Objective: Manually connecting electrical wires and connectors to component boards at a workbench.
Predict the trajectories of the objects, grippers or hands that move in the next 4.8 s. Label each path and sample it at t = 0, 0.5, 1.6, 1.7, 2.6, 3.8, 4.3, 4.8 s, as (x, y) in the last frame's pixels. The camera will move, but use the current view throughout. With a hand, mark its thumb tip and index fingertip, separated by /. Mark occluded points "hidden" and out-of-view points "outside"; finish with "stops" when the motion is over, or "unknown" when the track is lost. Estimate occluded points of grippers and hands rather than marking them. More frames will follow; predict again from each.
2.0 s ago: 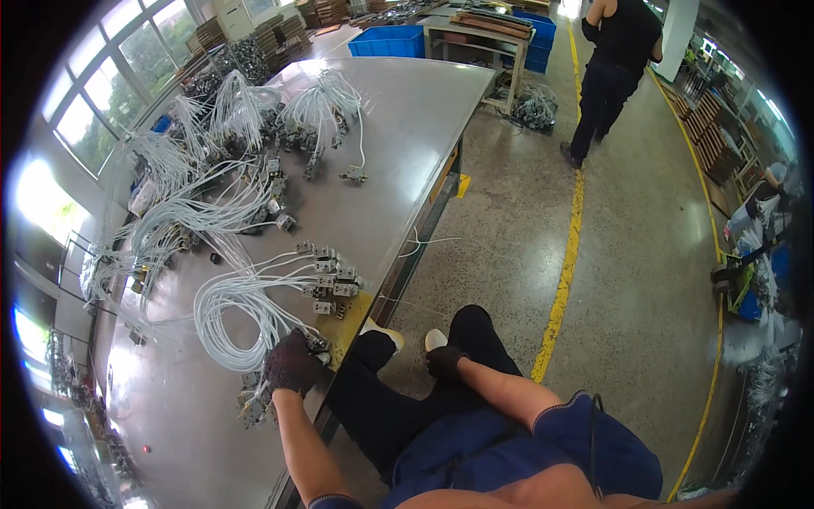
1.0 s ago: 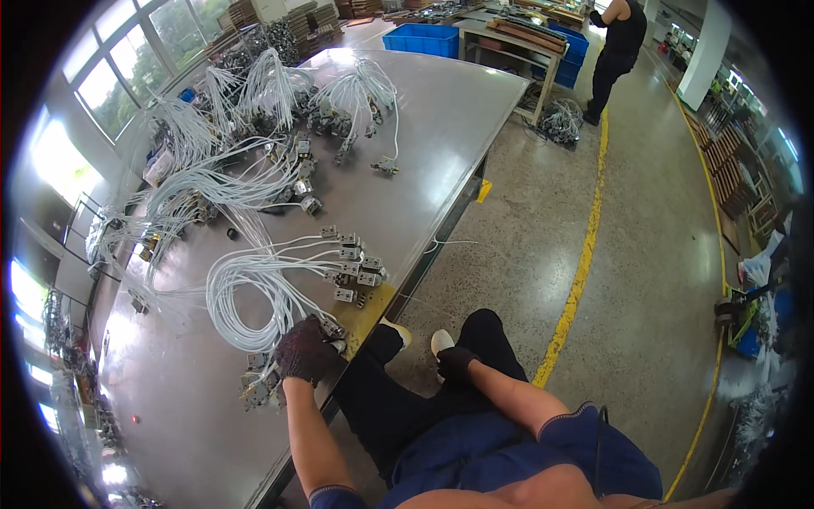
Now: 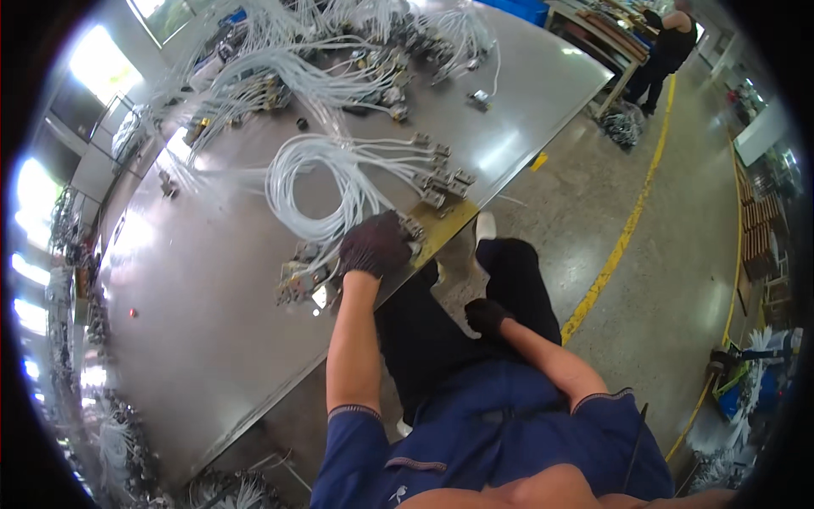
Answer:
metal switch box with white cable: (411, 230) (411, 230) (408, 235) (409, 235) (408, 237) (388, 241) (413, 242) (408, 239)
right hand: (463, 313)/(459, 313) (462, 316)/(458, 314) (454, 317)/(450, 316) (453, 320)/(449, 318) (459, 326)/(451, 313) (440, 264)/(428, 252) (452, 287)/(446, 277) (449, 311)/(440, 298)

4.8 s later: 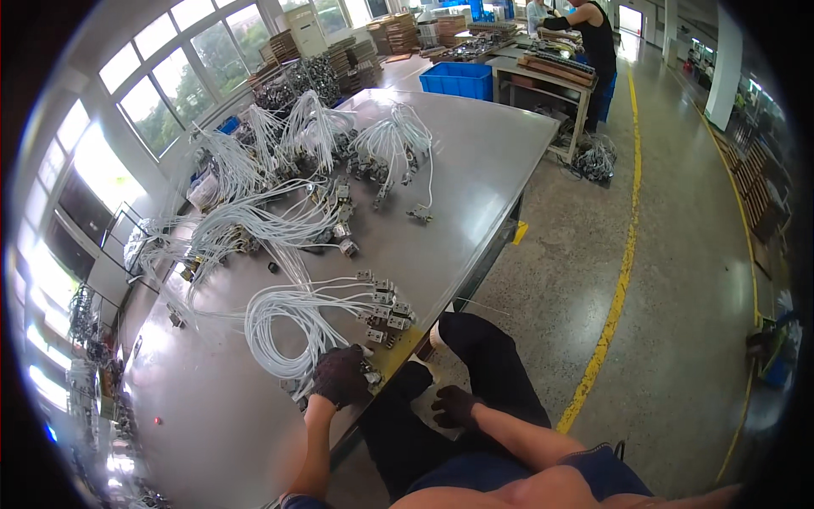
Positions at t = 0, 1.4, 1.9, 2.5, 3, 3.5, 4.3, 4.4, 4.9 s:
metal switch box with white cable: (369, 368) (356, 383) (360, 382) (361, 380) (365, 375) (374, 373) (375, 372) (376, 372) hidden
green-handled pliers: hidden (443, 410) (444, 406) (442, 400) (436, 405) (388, 387) (389, 384) (389, 384) hidden
left hand: (364, 377)/(361, 360) (367, 393)/(362, 365) (368, 393)/(365, 364) (368, 391)/(361, 362) (372, 382)/(366, 363) (368, 376)/(367, 355) stops
right hand: (434, 414)/(426, 403) (445, 398)/(439, 400) (444, 400)/(439, 401) (445, 400)/(439, 402) (437, 396)/(431, 392) (390, 396)/(379, 380) (387, 390)/(384, 381) (385, 391)/(381, 380) (381, 383)/(382, 379)

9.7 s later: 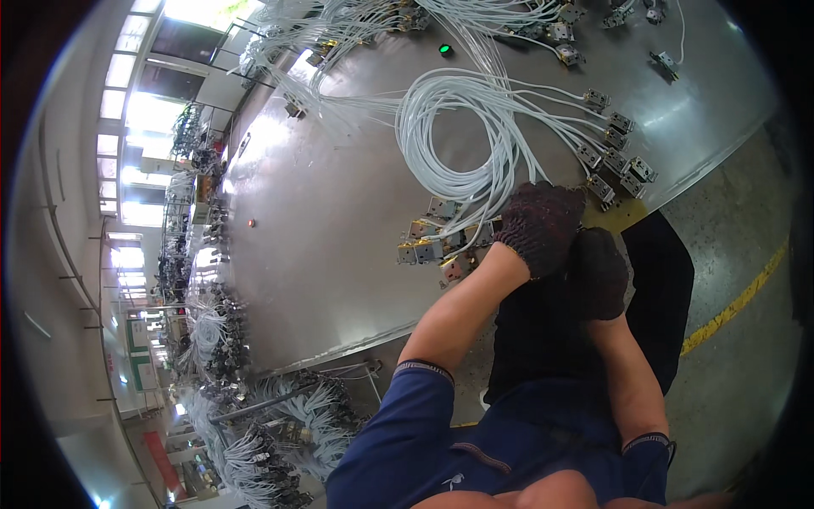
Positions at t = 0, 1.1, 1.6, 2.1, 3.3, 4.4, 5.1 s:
metal switch box with white cable: hidden hidden hidden hidden (576, 210) (546, 227) (562, 232)
green-handled pliers: hidden (583, 247) (582, 281) (579, 273) (584, 285) (626, 316) (603, 279)
left hand: (570, 226)/(572, 208) (566, 226)/(568, 208) (566, 222)/(570, 207) (566, 221)/(569, 207) (567, 227)/(577, 195) (548, 246)/(557, 212) (559, 239)/(567, 218)
right hand: (574, 247)/(578, 239) (578, 247)/(589, 233) (566, 266)/(569, 249) (573, 246)/(576, 237) (572, 269)/(570, 254) (613, 212)/(612, 175) (605, 251)/(605, 234)

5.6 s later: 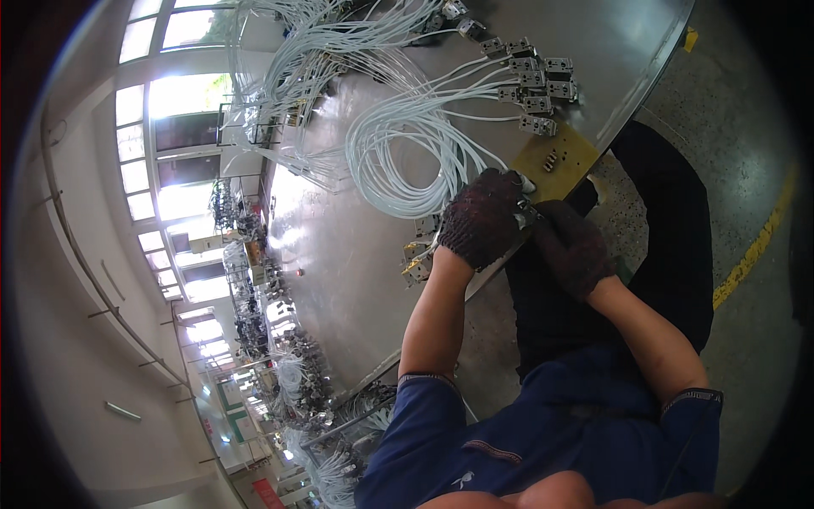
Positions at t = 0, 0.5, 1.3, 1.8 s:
right hand: (541, 225)/(538, 210) (538, 224)/(535, 209) (538, 239)/(534, 231) (540, 235)/(542, 228)

